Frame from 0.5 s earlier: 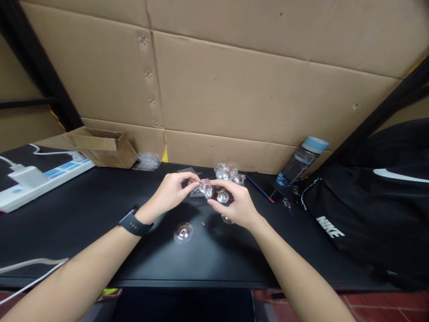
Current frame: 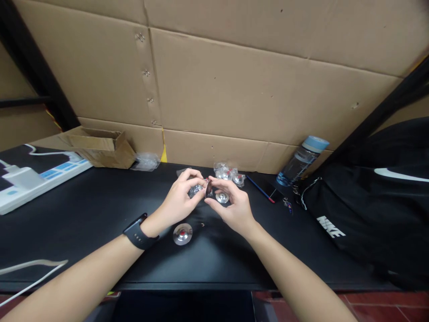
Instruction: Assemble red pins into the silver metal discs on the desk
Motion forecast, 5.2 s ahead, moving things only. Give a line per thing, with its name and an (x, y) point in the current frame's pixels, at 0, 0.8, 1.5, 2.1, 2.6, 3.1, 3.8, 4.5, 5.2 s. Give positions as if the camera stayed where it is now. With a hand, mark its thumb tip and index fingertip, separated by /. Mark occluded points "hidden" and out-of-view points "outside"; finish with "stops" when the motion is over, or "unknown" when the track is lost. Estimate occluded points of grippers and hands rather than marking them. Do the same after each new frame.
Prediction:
silver metal disc: (198, 190) (206, 197) (207, 197) hidden hidden hidden hidden hidden hidden
silver metal disc: (226, 218) (226, 218) (227, 215) (210, 192) (208, 189) (204, 191) (204, 191) (204, 191) hidden
silver metal disc: (222, 196) (222, 196) (222, 196) hidden hidden (223, 191) (222, 206) (212, 209) (206, 190)
left hand: (206, 189)/(209, 189) (208, 193)/(209, 189) (205, 195)/(205, 197) (209, 191)/(209, 193) (207, 191)/(208, 191) (199, 217)/(205, 212) (204, 230)/(215, 223) (202, 231)/(215, 224) (198, 230)/(210, 224)
right hand: (208, 202)/(212, 184) (214, 195)/(213, 199) (229, 218)/(228, 218) (216, 196)/(216, 194) (210, 201)/(208, 181) (219, 202)/(216, 184) (220, 216)/(220, 210) (219, 210)/(214, 208) (209, 199)/(210, 196)

